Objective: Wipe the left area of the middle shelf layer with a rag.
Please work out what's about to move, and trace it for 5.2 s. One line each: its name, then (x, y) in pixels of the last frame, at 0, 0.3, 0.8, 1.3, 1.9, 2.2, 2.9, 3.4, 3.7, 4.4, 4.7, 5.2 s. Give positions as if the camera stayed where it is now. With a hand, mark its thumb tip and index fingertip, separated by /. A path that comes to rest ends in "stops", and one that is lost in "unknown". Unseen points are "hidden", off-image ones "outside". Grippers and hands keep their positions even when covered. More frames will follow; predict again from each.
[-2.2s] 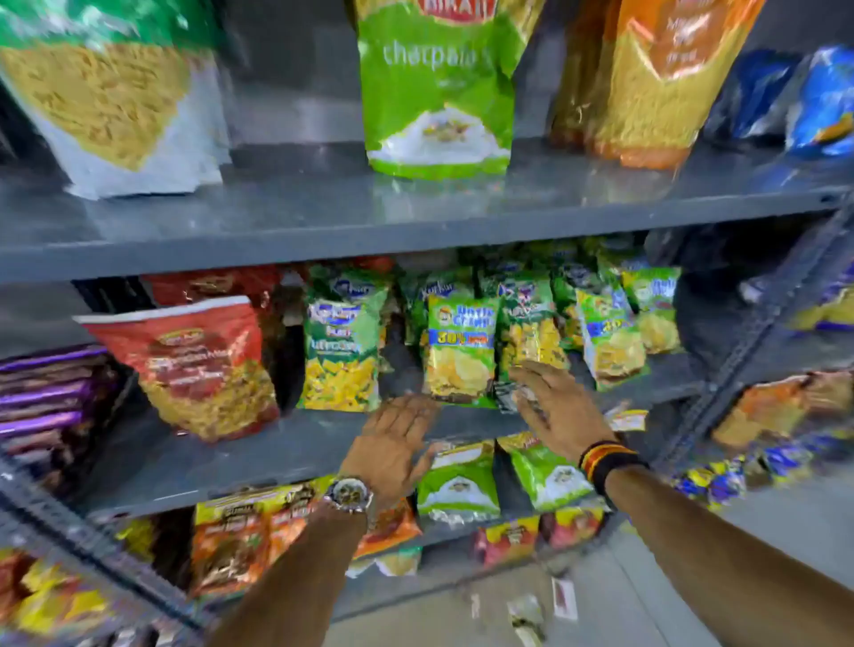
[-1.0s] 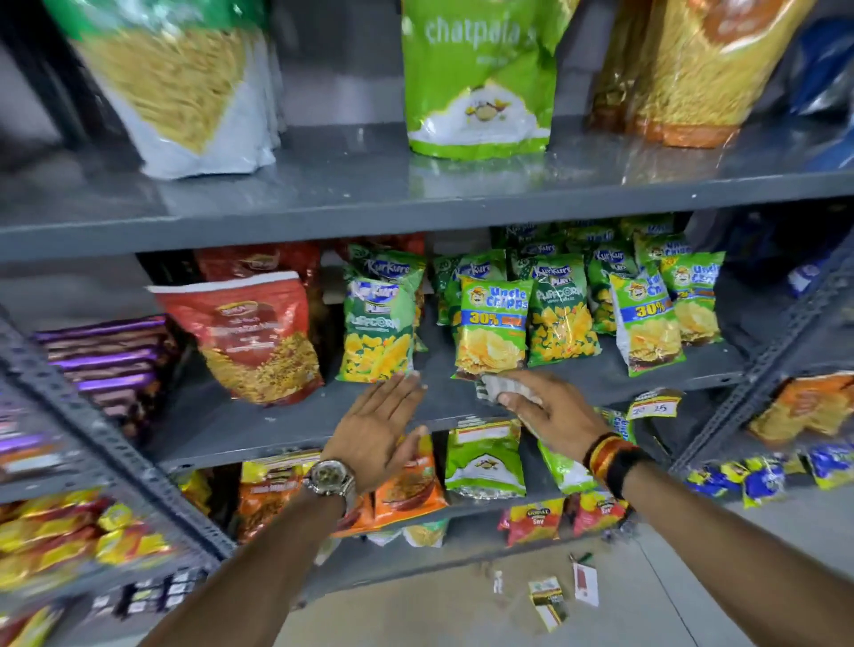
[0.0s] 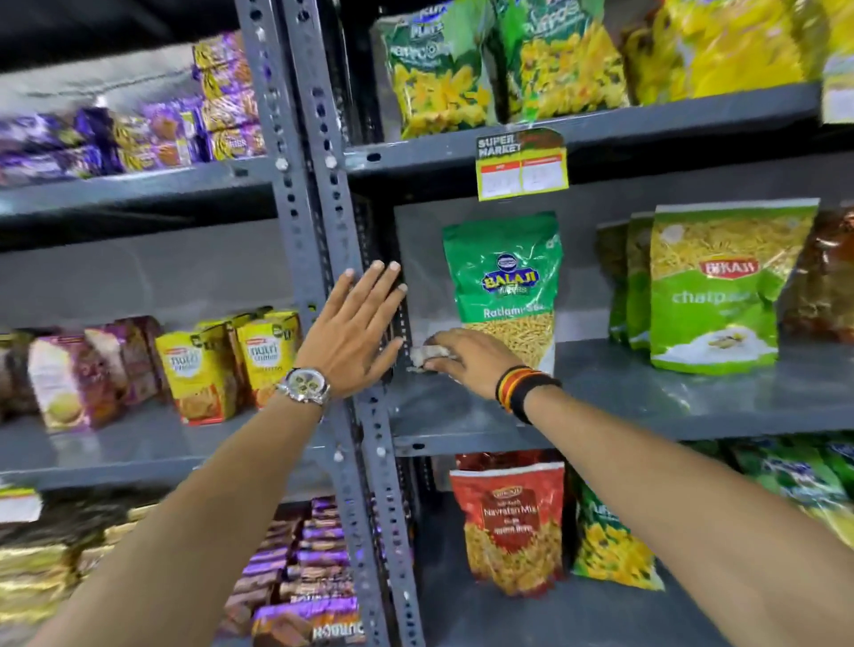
checkered grey-white rag: (427, 356) (400, 345) (401, 371) (402, 397) (422, 396) (409, 412) (533, 420) (553, 412) (473, 381) (524, 430) (544, 401) (598, 393)
left hand: (399, 333)/(396, 278) (399, 336)/(397, 281) (397, 336)/(398, 284) (397, 338)/(402, 284) (402, 341)/(401, 290) (402, 344)/(402, 293) (402, 345)/(402, 293) (404, 345)/(402, 294) (403, 345)/(401, 295) (404, 349)/(401, 305) (468, 419)/(459, 392) (494, 444)/(478, 415)
right hand: (429, 363)/(433, 349) (398, 352)/(402, 344) (394, 359)/(401, 362) (410, 397)/(399, 398) (433, 393)/(418, 381) (423, 411)/(399, 401) (539, 421)/(513, 409) (561, 417)/(536, 410) (487, 382)/(463, 373) (533, 436)/(506, 424) (563, 395)/(531, 385) (614, 392)/(585, 386)

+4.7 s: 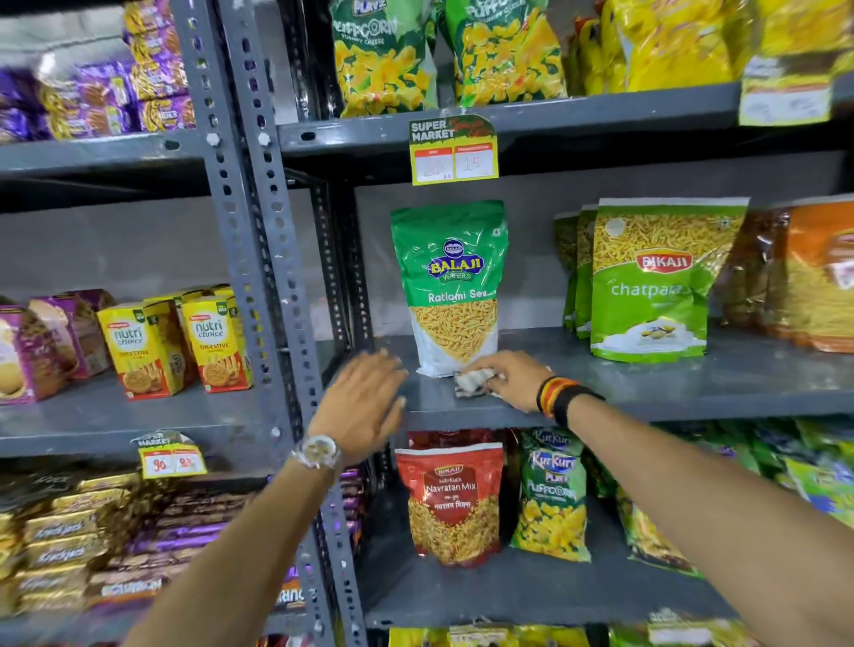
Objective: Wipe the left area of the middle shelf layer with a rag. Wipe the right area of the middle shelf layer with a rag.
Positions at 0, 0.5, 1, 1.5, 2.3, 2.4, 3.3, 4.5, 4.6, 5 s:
checkered grey-white rag: (475, 383) (527, 377) (533, 354) (557, 353) (573, 369) (569, 379) (510, 331) (528, 362) (548, 384) (651, 324)
left hand: (400, 398)/(397, 373) (424, 423)/(415, 396) (475, 416)/(463, 386) (480, 420)/(470, 391) (487, 408)/(483, 375) (499, 407)/(495, 373) (509, 409)/(505, 381) (507, 415)/(487, 393) (507, 417)/(486, 393) (574, 402)/(542, 383)
right hand: (493, 378)/(465, 368) (542, 377)/(516, 370) (545, 361)/(526, 355) (564, 359)/(545, 351) (582, 373)/(560, 365) (587, 385)/(562, 376) (517, 334)/(503, 332) (541, 366)/(517, 358) (559, 385)/(533, 377) (656, 333)/(637, 315)

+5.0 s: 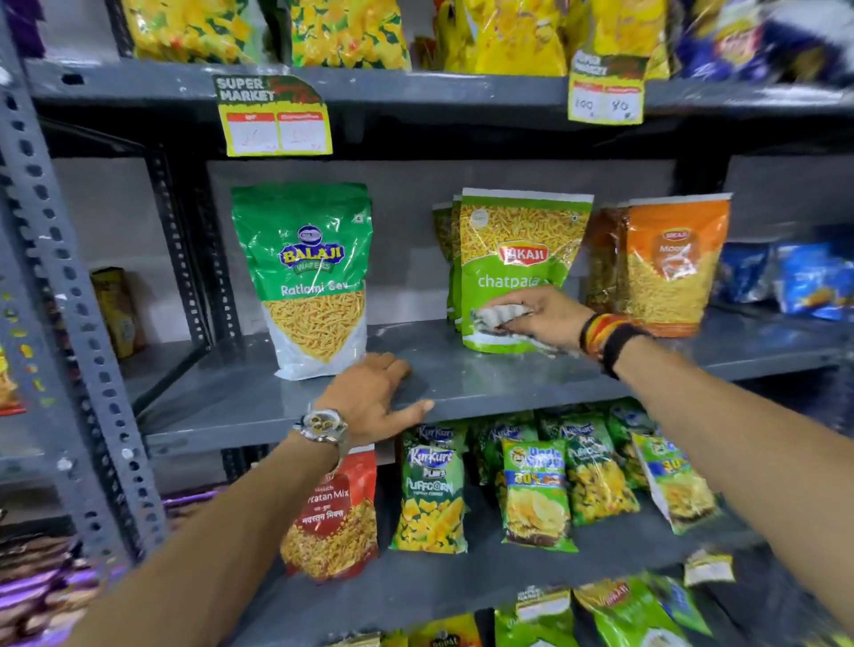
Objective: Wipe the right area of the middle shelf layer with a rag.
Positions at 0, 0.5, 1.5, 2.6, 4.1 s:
checkered grey-white rag: (502, 319) (486, 363) (557, 335) (587, 364) (611, 353)
left hand: (428, 401)/(403, 382) (450, 403)/(427, 385) (510, 398)/(482, 384) (534, 389)/(510, 382) (575, 391)/(551, 372)
right hand: (506, 327)/(490, 309) (498, 368)/(474, 360) (563, 337)/(540, 327) (597, 364)/(572, 361) (620, 358)/(597, 348)

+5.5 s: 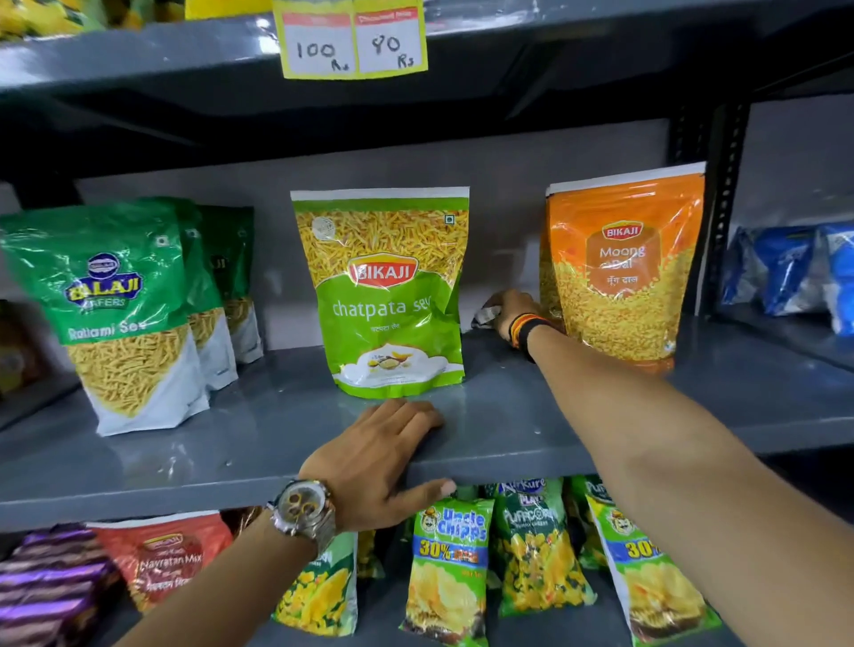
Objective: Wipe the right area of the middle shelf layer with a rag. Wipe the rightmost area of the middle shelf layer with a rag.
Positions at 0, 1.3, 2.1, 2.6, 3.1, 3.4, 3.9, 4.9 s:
checkered grey-white rag: (487, 316) (515, 361) (453, 388) (458, 385) (438, 423) (524, 398) (611, 354) (674, 411)
left hand: (452, 478)/(440, 421) (447, 474)/(434, 429) (384, 470)/(376, 434) (385, 477)/(373, 435) (387, 484)/(372, 439) (385, 482)/(371, 442) (450, 480)/(434, 425) (535, 465)/(505, 419)
right hand: (495, 322)/(486, 314) (515, 374)/(495, 357) (459, 391)/(436, 382) (462, 392)/(440, 383) (445, 428)/(417, 419) (524, 409)/(498, 394) (625, 363)/(588, 345) (692, 416)/(652, 407)

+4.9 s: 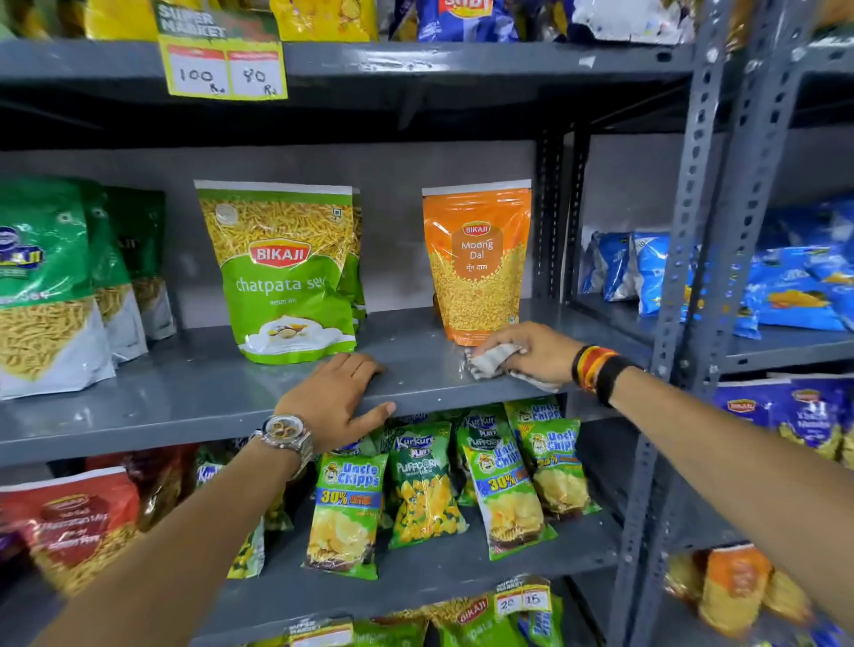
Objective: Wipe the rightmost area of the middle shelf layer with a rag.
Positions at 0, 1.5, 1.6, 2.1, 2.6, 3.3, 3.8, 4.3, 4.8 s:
checkered grey-white rag: (495, 362) (561, 287) (552, 289) (541, 302) (544, 320) (557, 340) (541, 361) (535, 346) (569, 335)
left hand: (391, 402)/(378, 374) (482, 383)/(468, 362) (482, 380)/(468, 359) (482, 385)/(468, 361) (483, 385)/(468, 362) (483, 385)/(466, 361) (483, 387)/(465, 361) (464, 390)/(448, 361) (469, 387)/(446, 363)
right hand: (506, 364)/(481, 360) (568, 291)/(552, 287) (561, 292)/(547, 287) (547, 305)/(535, 302) (533, 321)/(533, 317) (543, 331)/(534, 323) (539, 365)/(520, 349) (536, 348)/(517, 338) (564, 343)/(543, 330)

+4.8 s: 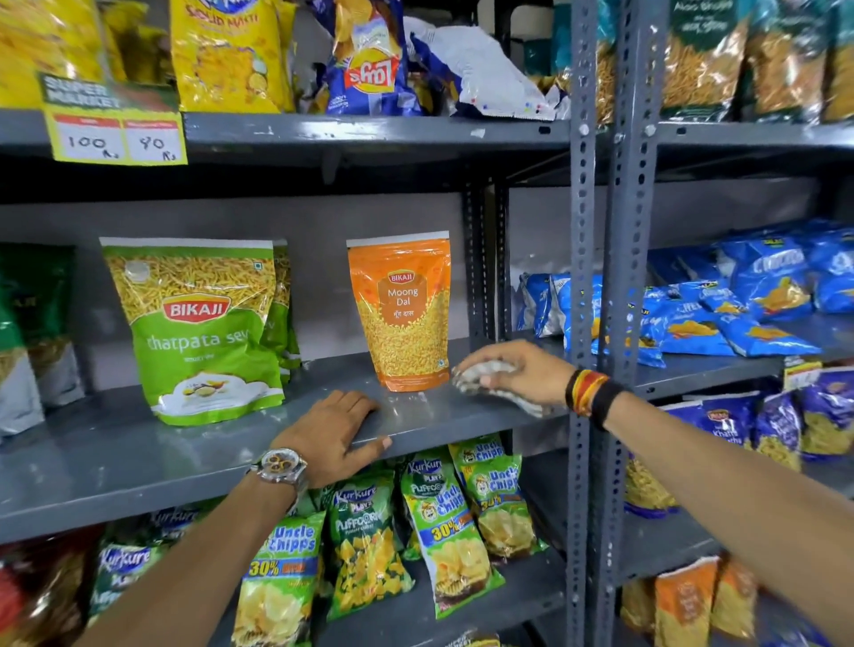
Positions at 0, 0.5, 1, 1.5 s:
checkered grey-white rag: (487, 378) (468, 433) (383, 603) (355, 646)
left hand: (390, 437)/(374, 412) (386, 443)/(373, 417) outside/(320, 613) outside
right hand: (483, 386)/(463, 374) (468, 437)/(446, 421) (394, 593)/(362, 586) (368, 642)/(337, 626)

